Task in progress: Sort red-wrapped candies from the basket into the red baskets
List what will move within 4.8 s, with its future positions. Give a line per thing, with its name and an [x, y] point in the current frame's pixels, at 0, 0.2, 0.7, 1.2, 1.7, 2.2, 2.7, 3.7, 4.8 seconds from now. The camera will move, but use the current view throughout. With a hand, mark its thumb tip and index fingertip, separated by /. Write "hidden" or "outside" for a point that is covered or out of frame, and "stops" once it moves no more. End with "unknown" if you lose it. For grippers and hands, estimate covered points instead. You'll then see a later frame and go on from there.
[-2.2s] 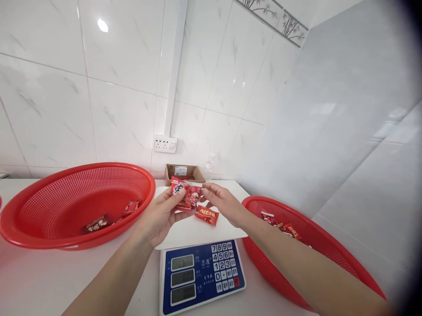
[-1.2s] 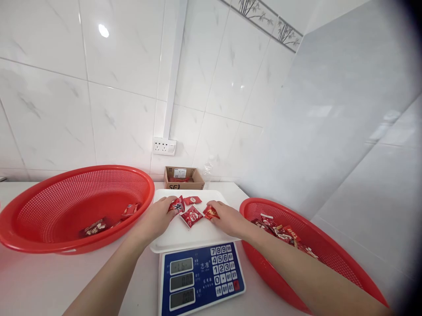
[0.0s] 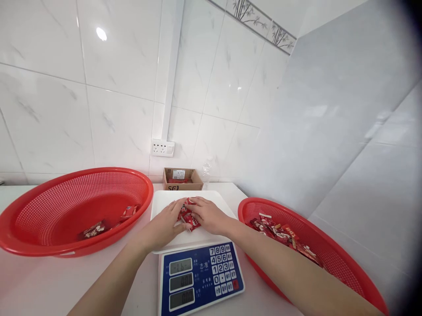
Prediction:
bright red candy packet with gold lettering: hidden hidden hidden [212, 211] [212, 211] [212, 211] [212, 211] [212, 211] [209, 194]
red candy packet with black and white label: [184, 212] [185, 210] [189, 209] [192, 207] [194, 206] [194, 206] [194, 206] [194, 206] hidden
left hand: [191, 221]/[190, 201] [186, 217]/[189, 209] [185, 221]/[189, 210] [188, 209]/[187, 202] [194, 209]/[191, 204] [194, 211]/[191, 207] [189, 205]/[187, 203] [209, 226]/[210, 217] [210, 192]/[210, 196]
right hand: [193, 213]/[184, 206] [194, 210]/[187, 205] [187, 221]/[186, 204] [223, 220]/[215, 201] [282, 222]/[276, 215] [254, 236]/[254, 231] [271, 206]/[279, 218] [280, 182]/[280, 182] [278, 181]/[283, 178]

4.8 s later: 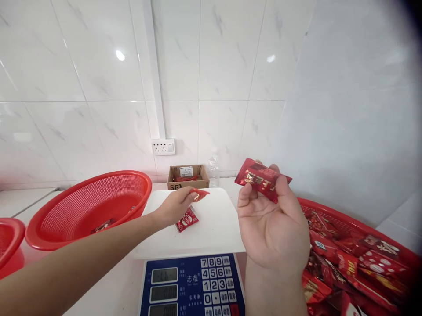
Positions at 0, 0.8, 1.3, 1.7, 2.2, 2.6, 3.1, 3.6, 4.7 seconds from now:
bright red candy packet with gold lettering: [198, 194] [196, 194] [196, 223] [176, 204] [169, 213] [160, 211] [159, 211] [167, 205] [165, 202]
dark red candy packet: [262, 179] [244, 230] [208, 251] [206, 244] [188, 257] [174, 248] [169, 240] [179, 246] [180, 246]
left hand: [198, 192]/[202, 197] [204, 192]/[201, 191] [180, 180]/[196, 189] [169, 190]/[169, 173] [164, 224]/[156, 189] [156, 217]/[150, 189] [149, 213]/[147, 186] [149, 202]/[158, 192] [145, 206]/[162, 223]
right hand: [278, 174]/[279, 170] [242, 180]/[231, 168] [201, 213]/[191, 211] [199, 209]/[189, 194] [169, 216]/[166, 235] [155, 220]/[155, 228] [158, 218]/[152, 223] [166, 211]/[166, 231] [172, 203]/[168, 233]

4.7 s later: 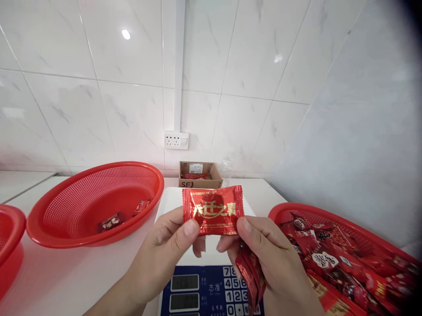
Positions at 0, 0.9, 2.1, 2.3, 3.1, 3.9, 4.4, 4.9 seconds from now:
bright red candy packet with gold lettering: [213, 211] [211, 214] [212, 229] [208, 227] [208, 206] [205, 207] [204, 205] [205, 209]
dark red candy packet: [251, 276] [254, 282] [245, 271] [241, 267] [232, 254] [232, 262] [236, 276] [246, 285]
left hand: [197, 217]/[210, 236] [200, 215]/[202, 252] [205, 220]/[209, 219] [202, 220]/[210, 223] [207, 209]/[207, 208] [203, 210]/[199, 236] [202, 214]/[201, 244] [193, 211]/[203, 256]
right hand: [231, 216]/[220, 250] [237, 219]/[232, 258] [217, 219]/[220, 234] [216, 225]/[213, 220] [209, 210]/[205, 212] [208, 218]/[204, 235] [214, 219]/[207, 249] [224, 217]/[218, 257]

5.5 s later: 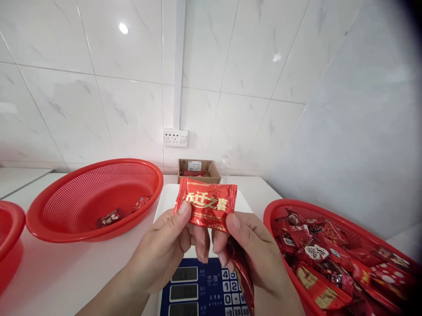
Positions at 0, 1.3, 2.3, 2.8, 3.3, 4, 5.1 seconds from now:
bright red candy packet with gold lettering: [206, 204] [212, 204] [204, 204] [205, 213] [209, 215] [212, 221] [210, 215]
dark red candy packet: [243, 274] [252, 274] [232, 248] [239, 258] [243, 262] [249, 276] [252, 275]
left hand: [189, 198]/[202, 249] [204, 225]/[205, 193] [197, 201]/[202, 200] [204, 209]/[200, 216] [208, 219]/[208, 214] [191, 209]/[195, 194] [198, 225]/[197, 187]
right hand: [225, 211]/[206, 260] [238, 210]/[224, 249] [218, 206]/[216, 210] [222, 203]/[228, 226] [227, 203]/[231, 224] [228, 214]/[238, 239] [231, 225]/[225, 219]

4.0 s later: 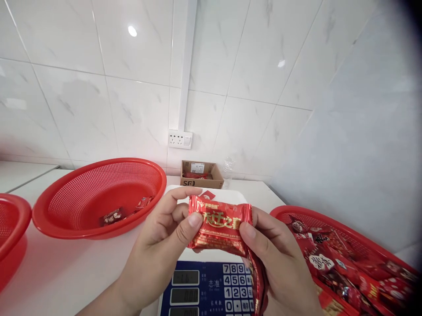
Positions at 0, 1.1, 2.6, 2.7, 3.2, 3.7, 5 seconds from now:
bright red candy packet with gold lettering: [220, 225] [218, 218] [228, 226] [230, 227] stops
dark red candy packet: [258, 283] [261, 282] [278, 287] [280, 289] [288, 294] [290, 289] [284, 290]
left hand: [200, 211]/[202, 197] [206, 228]/[205, 189] [196, 232]/[194, 176] [195, 232]/[194, 177] [197, 226]/[196, 177] [196, 223]/[196, 178] [200, 228]/[213, 210]
right hand: [236, 218]/[245, 244] [239, 229]/[233, 223] [255, 233]/[267, 253] [258, 236]/[268, 255] [263, 235]/[268, 259] [263, 225]/[267, 250] [259, 233]/[265, 254]

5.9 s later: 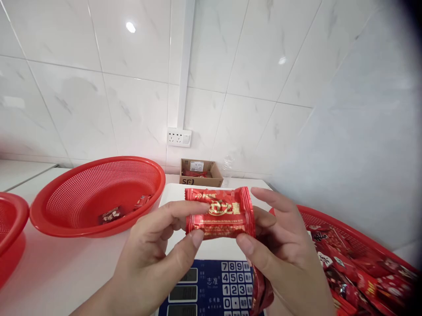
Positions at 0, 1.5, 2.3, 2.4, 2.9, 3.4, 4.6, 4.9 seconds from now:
bright red candy packet with gold lettering: [220, 212] [222, 228] [226, 226] [227, 224] [221, 216] [218, 225] stops
dark red candy packet: [261, 290] [260, 287] [261, 280] [263, 281] [261, 300] [267, 303] [254, 274] [250, 279]
left hand: [199, 227]/[211, 209] [202, 233]/[217, 231] [204, 234]/[215, 204] [201, 232]/[209, 204] [189, 218]/[205, 209] [187, 215]/[199, 218] [206, 238]/[208, 221] [200, 227]/[213, 225]
right hand: [234, 231]/[244, 196] [244, 232]/[237, 239] [248, 226]/[242, 234] [247, 227]/[243, 231] [241, 242]/[241, 218] [245, 240]/[239, 228] [245, 216]/[239, 224] [245, 215]/[240, 236]

